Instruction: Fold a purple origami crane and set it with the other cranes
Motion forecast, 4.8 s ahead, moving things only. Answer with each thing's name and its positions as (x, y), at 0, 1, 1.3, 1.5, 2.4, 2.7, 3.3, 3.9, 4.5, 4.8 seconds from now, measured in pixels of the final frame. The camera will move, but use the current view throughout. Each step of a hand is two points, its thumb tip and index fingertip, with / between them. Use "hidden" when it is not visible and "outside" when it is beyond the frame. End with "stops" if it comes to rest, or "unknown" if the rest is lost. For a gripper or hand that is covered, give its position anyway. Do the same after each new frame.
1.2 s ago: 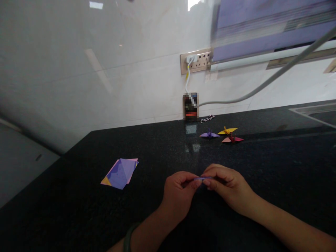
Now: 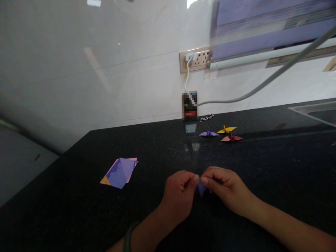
partly folded purple origami paper: (202, 186) (203, 181) (201, 177) (199, 175) (205, 184) (204, 179) (194, 177) (197, 174) (200, 170) (199, 170)
left hand: (197, 177)/(200, 190) (207, 187)/(207, 197) (202, 183)/(201, 197) (198, 181)/(199, 192) (202, 186)/(201, 198) (199, 179)/(199, 188) (185, 164)/(185, 173) (195, 170)/(197, 177) (198, 175)/(199, 174) (194, 170)/(197, 174)
right hand: (203, 179)/(205, 189) (204, 176)/(207, 185) (202, 175)/(202, 179) (202, 173)/(200, 171) (203, 173)/(210, 187) (205, 171)/(205, 177) (203, 181)/(202, 180) (199, 182)/(200, 175) (202, 177)/(206, 184) (201, 177)/(204, 183)

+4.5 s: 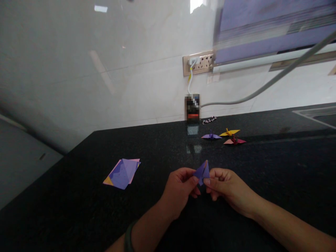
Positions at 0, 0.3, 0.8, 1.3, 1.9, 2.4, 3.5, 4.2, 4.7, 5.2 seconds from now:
partly folded purple origami paper: (203, 173) (202, 172) (204, 173) (202, 177) (202, 175) (201, 171) (202, 176) (204, 178) (208, 181) (209, 177)
left hand: (201, 177)/(201, 176) (197, 172)/(200, 176) (200, 178)/(203, 175) (200, 176)/(201, 181) (205, 184)/(204, 179) (199, 174)/(201, 175) (195, 169)/(201, 176) (196, 169)/(202, 177) (205, 181)/(207, 183) (203, 180)/(204, 185)
right hand: (205, 180)/(209, 187) (204, 180)/(207, 186) (206, 176)/(211, 186) (205, 178)/(208, 189) (207, 174)/(209, 184) (205, 174)/(205, 177) (208, 172)/(203, 174) (208, 171)/(206, 179) (207, 181)/(204, 179) (206, 178)/(207, 173)

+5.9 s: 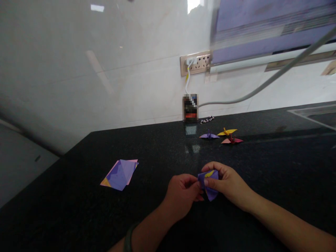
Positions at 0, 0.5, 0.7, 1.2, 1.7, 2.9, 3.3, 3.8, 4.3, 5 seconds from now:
left hand: (205, 181)/(205, 188) (204, 181)/(205, 186) (199, 177)/(202, 180) (202, 182)/(204, 184) (199, 177)/(203, 183) (204, 185)/(203, 180) (206, 186)/(208, 181) (206, 186)/(209, 180) (206, 186)/(211, 180) (206, 185)/(214, 181)

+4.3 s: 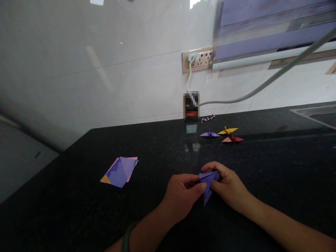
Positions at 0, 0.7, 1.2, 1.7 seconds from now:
partly folded purple origami paper: (208, 185) (209, 183) (208, 177) (208, 178)
left hand: (207, 185)/(212, 179) (207, 184)/(215, 180) (203, 181)/(201, 172) (200, 180)/(201, 180)
right hand: (206, 180)/(203, 172) (203, 178)/(203, 165) (202, 175)/(205, 177) (202, 177)/(202, 181)

